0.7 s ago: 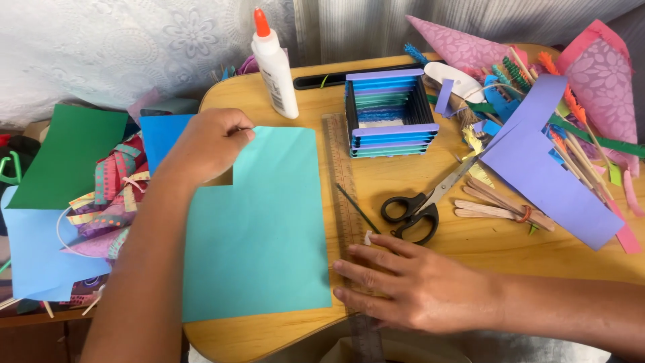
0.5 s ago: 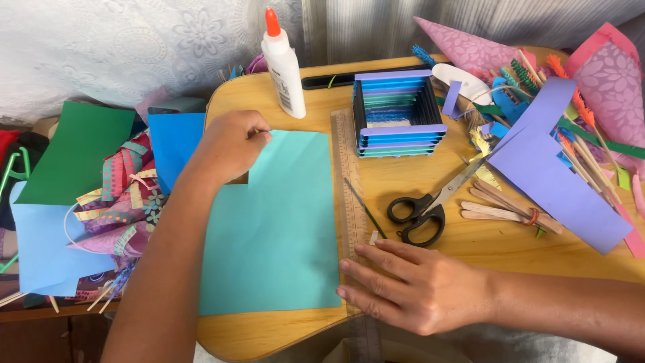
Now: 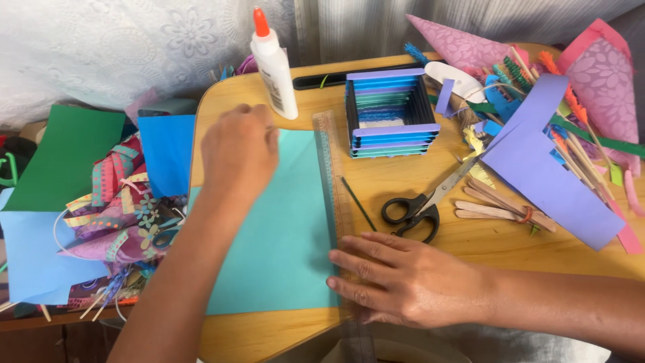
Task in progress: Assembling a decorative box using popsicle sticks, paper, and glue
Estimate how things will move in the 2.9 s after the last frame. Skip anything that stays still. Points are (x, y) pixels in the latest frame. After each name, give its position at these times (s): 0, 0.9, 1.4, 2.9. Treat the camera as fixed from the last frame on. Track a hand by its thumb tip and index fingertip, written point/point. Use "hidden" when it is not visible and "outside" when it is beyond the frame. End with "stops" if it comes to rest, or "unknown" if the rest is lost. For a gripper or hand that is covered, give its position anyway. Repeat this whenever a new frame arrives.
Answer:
clear plastic ruler: (341, 230) (336, 226) (347, 311) (333, 229)
black-handled scissors: (427, 202) (472, 171) (413, 92) (300, 145)
wide purple paper piece: (554, 192) (554, 192) (554, 192) (629, 183)
left hand: (274, 131)/(263, 130) (442, 196)/(447, 207) (413, 126)/(384, 111) (296, 157)/(287, 155)
right hand: (355, 322)/(332, 280) (365, 325)/(340, 281) (360, 332)/(329, 279) (629, 160)/outside

